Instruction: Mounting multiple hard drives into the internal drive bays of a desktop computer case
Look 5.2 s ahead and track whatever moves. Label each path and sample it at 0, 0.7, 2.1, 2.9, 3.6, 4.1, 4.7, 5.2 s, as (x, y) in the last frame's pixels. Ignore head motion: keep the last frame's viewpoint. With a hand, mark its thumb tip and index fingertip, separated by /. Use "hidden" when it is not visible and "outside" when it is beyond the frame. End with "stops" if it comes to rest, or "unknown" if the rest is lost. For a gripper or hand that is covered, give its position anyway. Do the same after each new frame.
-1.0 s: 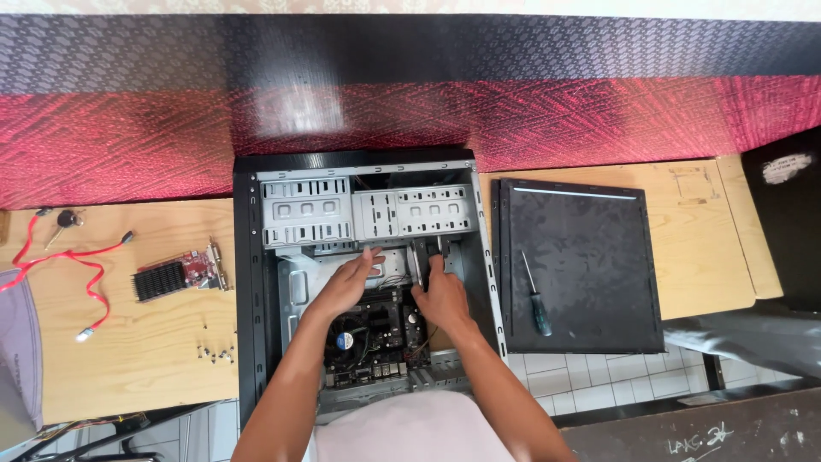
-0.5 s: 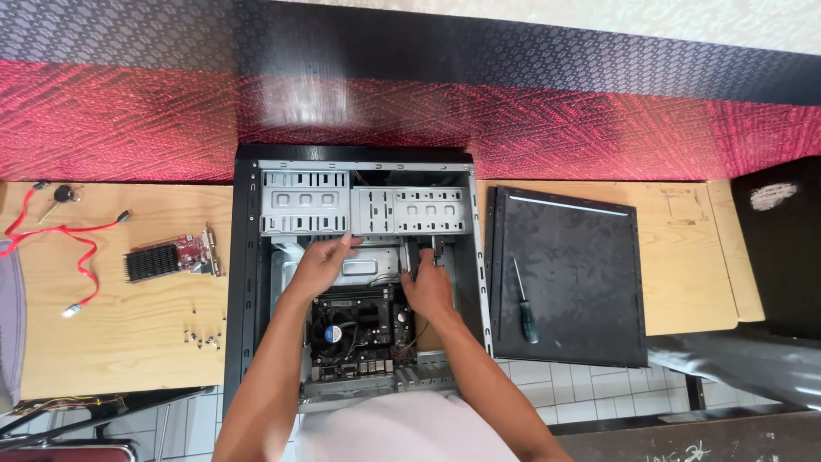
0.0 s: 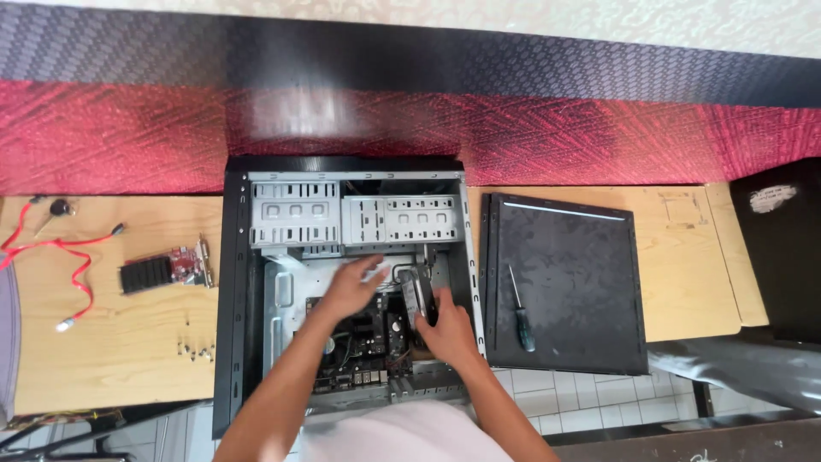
black and silver hard drive: (416, 295) (427, 293) (409, 268) (411, 265) (403, 272) (402, 278) (404, 273) (402, 269)
left hand: (387, 272)/(384, 258) (439, 260)/(418, 242) (405, 271)/(392, 252) (403, 263)/(391, 257) (408, 261)/(396, 262) (410, 255)/(394, 260) (408, 254)/(393, 254) (407, 252)/(388, 250)
right hand: (414, 316)/(431, 295) (419, 329)/(434, 314) (401, 294)/(416, 273) (399, 285)/(417, 270) (398, 287)/(409, 266) (391, 306)/(406, 275) (396, 300)/(412, 274) (395, 295)/(409, 271)

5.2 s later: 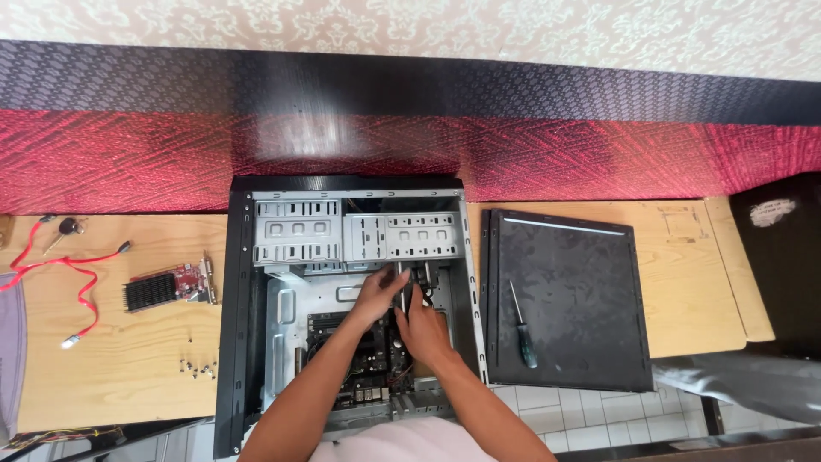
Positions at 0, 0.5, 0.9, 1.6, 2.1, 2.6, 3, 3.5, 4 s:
right hand: (397, 312)/(411, 288) (402, 307)/(410, 284) (405, 303)/(406, 288) (405, 299)/(409, 279) (405, 300)/(412, 283) (422, 291)/(442, 277) (428, 289)/(436, 290) stops

